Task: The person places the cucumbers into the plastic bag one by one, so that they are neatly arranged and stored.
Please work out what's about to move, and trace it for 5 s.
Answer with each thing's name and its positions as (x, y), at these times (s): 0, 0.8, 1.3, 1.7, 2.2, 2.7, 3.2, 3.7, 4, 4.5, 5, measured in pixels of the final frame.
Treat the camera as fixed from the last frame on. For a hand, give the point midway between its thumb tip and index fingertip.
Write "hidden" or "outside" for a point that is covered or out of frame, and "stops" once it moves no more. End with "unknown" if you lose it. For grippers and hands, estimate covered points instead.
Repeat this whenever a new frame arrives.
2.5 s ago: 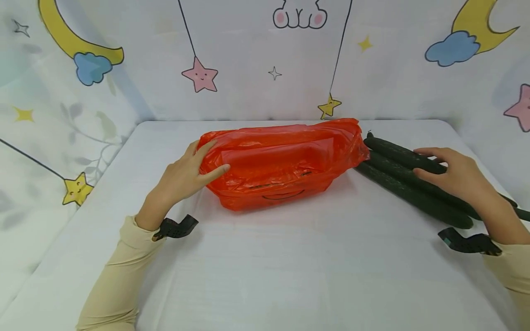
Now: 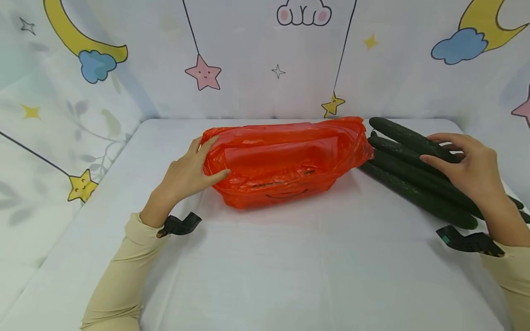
long green cucumber: (443, 157) (432, 148) (415, 146) (393, 144) (372, 142) (351, 146) (328, 152) (308, 155) (298, 157) (286, 158) (282, 159)
left hand: (223, 154) (224, 155) (226, 157) (227, 157) (229, 157) (230, 158) (230, 158) (231, 159) stops
right hand: (430, 147) (414, 137) (396, 138) (377, 140) (358, 140) (335, 147) (314, 154) (297, 160) (288, 164) (274, 169) (272, 168)

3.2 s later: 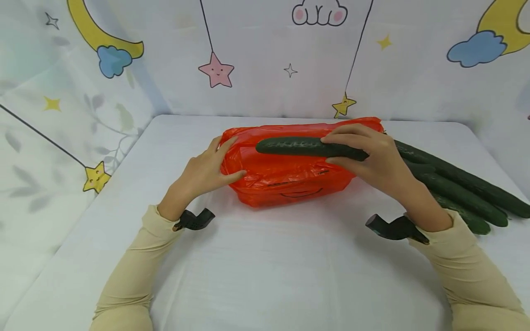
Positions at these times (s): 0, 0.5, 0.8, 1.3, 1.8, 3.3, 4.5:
long green cucumber: (344, 151) (323, 153) (313, 155) (302, 155) (296, 156) (303, 158) (303, 171)
right hand: (328, 152) (311, 159) (301, 162) (286, 166) (284, 166) (292, 162) (288, 176)

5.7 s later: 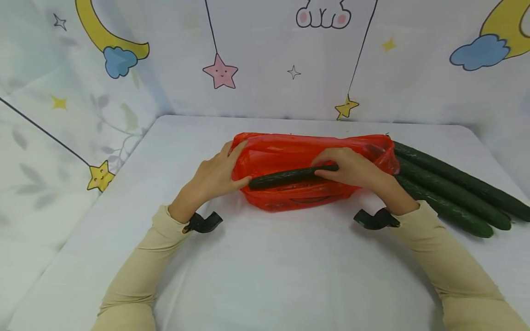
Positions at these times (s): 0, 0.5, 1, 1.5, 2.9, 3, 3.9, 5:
right hand: (317, 172) (336, 167) (359, 155) (379, 145) (423, 143) (423, 144) (426, 157) (430, 159)

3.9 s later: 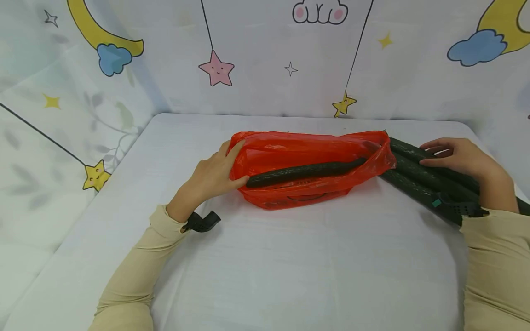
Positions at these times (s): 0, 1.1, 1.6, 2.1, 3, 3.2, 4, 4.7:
long green cucumber: (454, 171) (454, 168) (452, 157) (448, 146) (441, 134) (437, 135) (408, 140) (384, 145)
right hand: (424, 154) (427, 155) (427, 149) (426, 141) (421, 131) (417, 132) (388, 139) (360, 147)

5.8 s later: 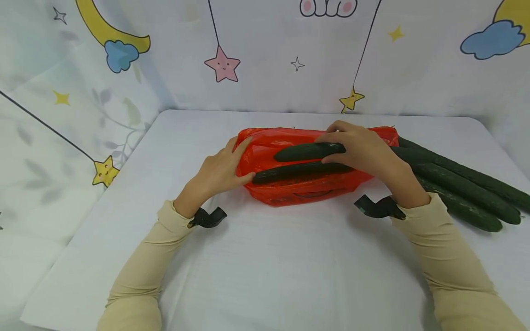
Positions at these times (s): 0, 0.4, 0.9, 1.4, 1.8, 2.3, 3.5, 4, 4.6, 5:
long green cucumber: (351, 148) (340, 151) (327, 152) (321, 152) (316, 152) (313, 148) (310, 151) (310, 153) stops
right hand: (324, 154) (312, 157) (301, 162) (294, 161) (290, 160) (287, 159) (284, 161) (286, 160) stops

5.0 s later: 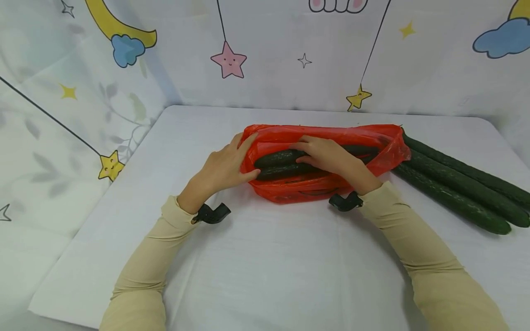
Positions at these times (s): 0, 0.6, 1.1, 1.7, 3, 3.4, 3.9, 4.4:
right hand: (295, 157) (298, 160) (304, 162) (312, 156) (360, 159) (385, 159) (409, 161) (427, 161)

